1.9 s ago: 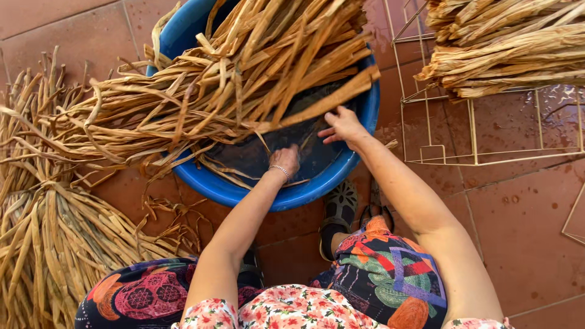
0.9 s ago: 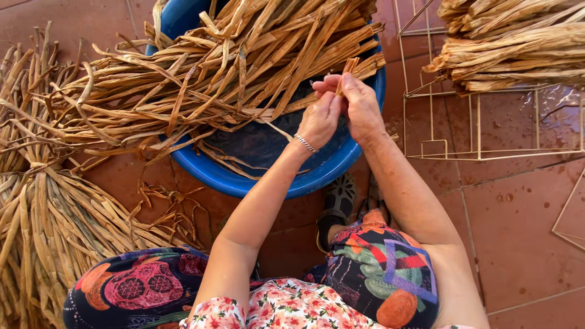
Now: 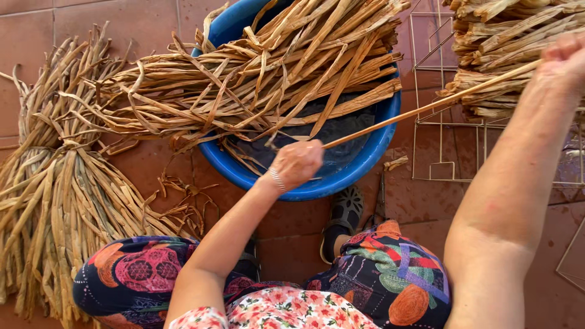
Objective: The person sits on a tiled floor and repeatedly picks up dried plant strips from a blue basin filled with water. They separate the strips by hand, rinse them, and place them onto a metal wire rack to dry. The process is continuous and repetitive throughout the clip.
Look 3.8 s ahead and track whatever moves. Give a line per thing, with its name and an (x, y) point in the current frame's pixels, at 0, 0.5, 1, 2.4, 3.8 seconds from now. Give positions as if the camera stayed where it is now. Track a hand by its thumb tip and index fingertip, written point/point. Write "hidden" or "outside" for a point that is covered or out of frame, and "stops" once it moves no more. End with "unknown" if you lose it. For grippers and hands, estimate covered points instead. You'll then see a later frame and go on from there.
tied bundle of dried plant strips: (69, 169) (69, 169) (69, 169) (69, 169) (76, 191)
handful of long plant strips: (430, 107) (353, 130) (370, 102) (412, 85) (378, 160)
left hand: (320, 151)/(316, 155) (311, 120)/(312, 105) (352, 113)/(354, 112) (291, 150)/(293, 146) (125, 142)/(55, 112)
right hand: outside (361, 108)/(358, 104) (373, 95)/(367, 93) outside (372, 168)/(368, 167)

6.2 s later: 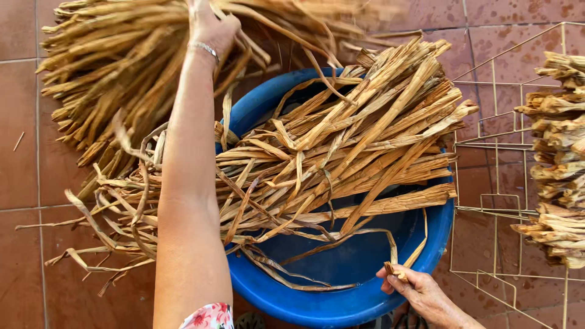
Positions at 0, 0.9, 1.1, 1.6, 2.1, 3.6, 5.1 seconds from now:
handful of long plant strips: (395, 267) (440, 235) (439, 224) (414, 206) (416, 200) (433, 189) (416, 219)
right hand: (391, 278)/(383, 276) (441, 216)/(436, 213) (447, 204)/(433, 198) (411, 204)/(398, 197) (408, 194)/(394, 195) unknown

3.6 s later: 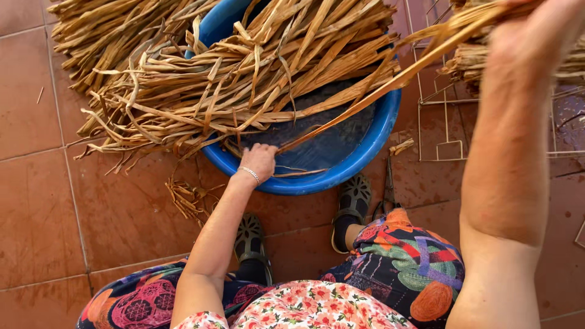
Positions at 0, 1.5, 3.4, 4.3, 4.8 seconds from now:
handful of long plant strips: (393, 84) (370, 99) (437, 81) (385, 122) (382, 110)
left hand: (273, 152)/(275, 147) (358, 102)/(359, 91) (289, 153)/(287, 153) (333, 95)/(332, 91) (369, 85)/(369, 83)

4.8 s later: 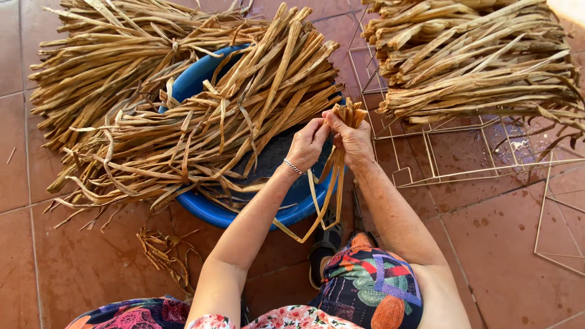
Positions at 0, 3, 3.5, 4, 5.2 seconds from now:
handful of long plant strips: (340, 146) hidden (316, 103) (344, 97) (297, 138)
left hand: (326, 127)/(326, 125) (335, 132)/(304, 60) (310, 131)/(307, 120) (285, 148)/(284, 145) (271, 174)/(270, 167)

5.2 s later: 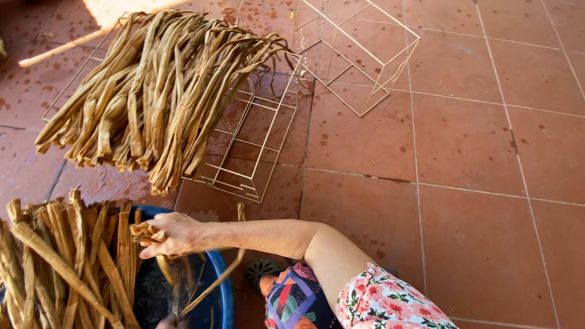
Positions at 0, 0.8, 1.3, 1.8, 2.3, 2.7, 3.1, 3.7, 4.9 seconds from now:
handful of long plant strips: (165, 260) (157, 252) (189, 102) (207, 89) (203, 100) (216, 114) (216, 114) hidden hidden
short piece of plant strip: hidden hidden hidden hidden hidden hidden hidden (195, 265) (203, 288)
left hand: (192, 299)/(186, 295) outside outside (134, 242)/(132, 227) (167, 306)/(165, 299) (153, 310)/(137, 305) (128, 276)/(111, 279) (218, 299)/(212, 300) (203, 305)/(204, 307)
right hand: (146, 260)/(150, 243) (160, 212)/(156, 200) (263, 109)/(261, 106) (186, 130)/(191, 131) (156, 137)/(150, 142) (165, 199)/(154, 205) (215, 275)/(212, 276) (173, 249)/(175, 249) (199, 270)/(199, 272)

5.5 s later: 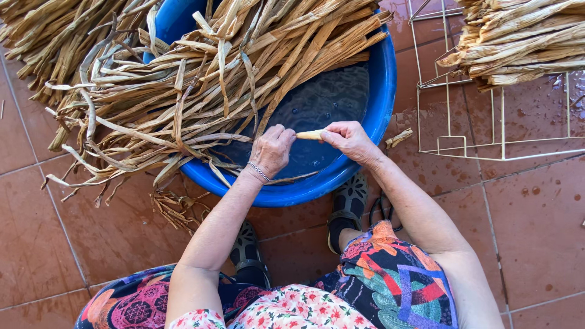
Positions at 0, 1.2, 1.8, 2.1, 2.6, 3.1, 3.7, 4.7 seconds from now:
short piece of plant strip: (309, 135) (301, 138) (290, 135) (288, 120) (300, 104) (296, 89) (328, 69) outside
left hand: (294, 138)/(292, 135) (297, 137)/(294, 141) (291, 124)/(291, 131) (284, 131)/(289, 119) (292, 116)/(295, 110) (299, 96)/(301, 101) (319, 72)/(313, 87) (309, 94)/(309, 100)
right hand: (321, 135)/(318, 138) (304, 143)/(309, 146) (291, 138)/(288, 130) (295, 94)/(299, 90) (309, 76)/(308, 95) (300, 82)/(290, 90) (346, 49)/(339, 54) outside

